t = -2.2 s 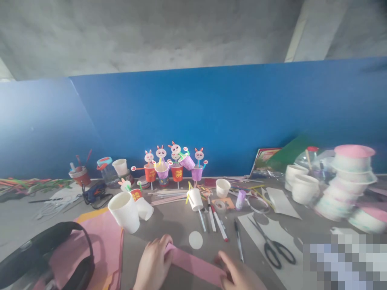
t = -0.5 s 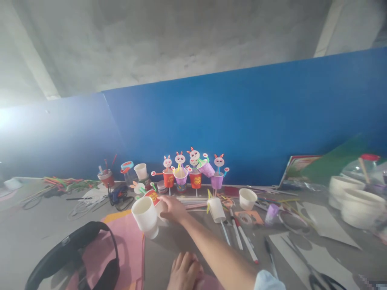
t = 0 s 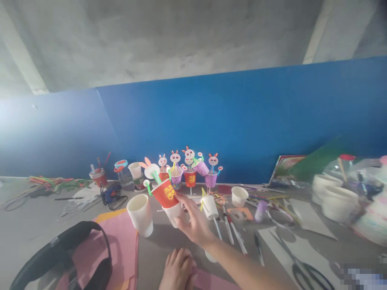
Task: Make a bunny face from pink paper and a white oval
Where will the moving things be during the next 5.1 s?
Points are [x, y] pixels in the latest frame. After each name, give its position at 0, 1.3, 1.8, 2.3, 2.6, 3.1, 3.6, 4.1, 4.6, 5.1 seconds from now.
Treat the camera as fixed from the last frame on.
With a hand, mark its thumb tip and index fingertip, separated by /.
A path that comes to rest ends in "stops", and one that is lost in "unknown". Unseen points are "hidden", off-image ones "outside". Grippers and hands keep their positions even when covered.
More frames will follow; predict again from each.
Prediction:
pink paper strip: [207, 281] hidden hidden hidden hidden hidden [231, 271] stops
red and white bunny cup with green arms: [168, 199] [201, 250] [205, 249] [203, 248] [204, 252] [202, 252] [175, 212] [176, 220] [169, 228] [165, 226]
left hand: [189, 275]/[194, 271] [198, 263]/[192, 236] [202, 269]/[199, 233] unknown
right hand: [179, 219]/[175, 197] [202, 276]/[211, 241] [204, 271]/[210, 246] [203, 270]/[208, 243] [201, 272]/[207, 246] [201, 271]/[206, 243] [207, 281]/[200, 254] [208, 281]/[198, 250] [177, 250]/[179, 221] [171, 242]/[170, 222]

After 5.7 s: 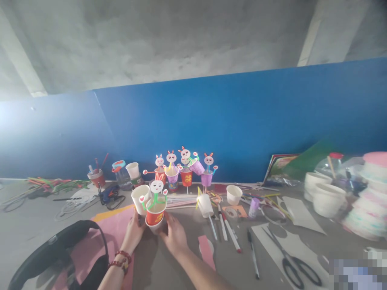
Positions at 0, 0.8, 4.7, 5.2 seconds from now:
pink paper strip: [207, 254] [207, 254] [208, 273] [204, 272]
left hand: [148, 219]/[145, 213] [154, 231]/[146, 219] unknown
right hand: [161, 231]/[160, 212] [163, 235]/[164, 209] outside/[234, 288] unknown

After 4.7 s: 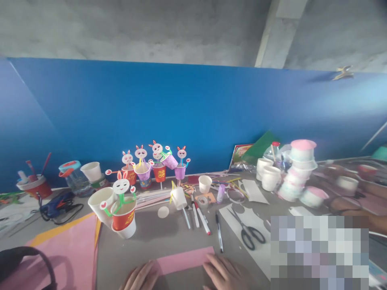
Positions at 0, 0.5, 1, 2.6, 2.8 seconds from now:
pink paper strip: [183, 260] [179, 261] [174, 261] [170, 251] [171, 249]
red and white bunny cup with green arms: [124, 218] [124, 218] [124, 218] [156, 202] [153, 202]

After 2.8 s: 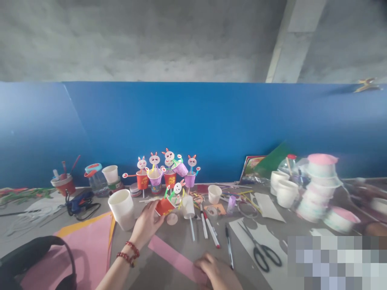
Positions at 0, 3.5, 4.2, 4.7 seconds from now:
red and white bunny cup with green arms: [163, 208] [153, 197] stops
left hand: [162, 214]/[161, 201] [157, 200]/[149, 193] [157, 204]/[144, 193] [174, 288]/[189, 269]

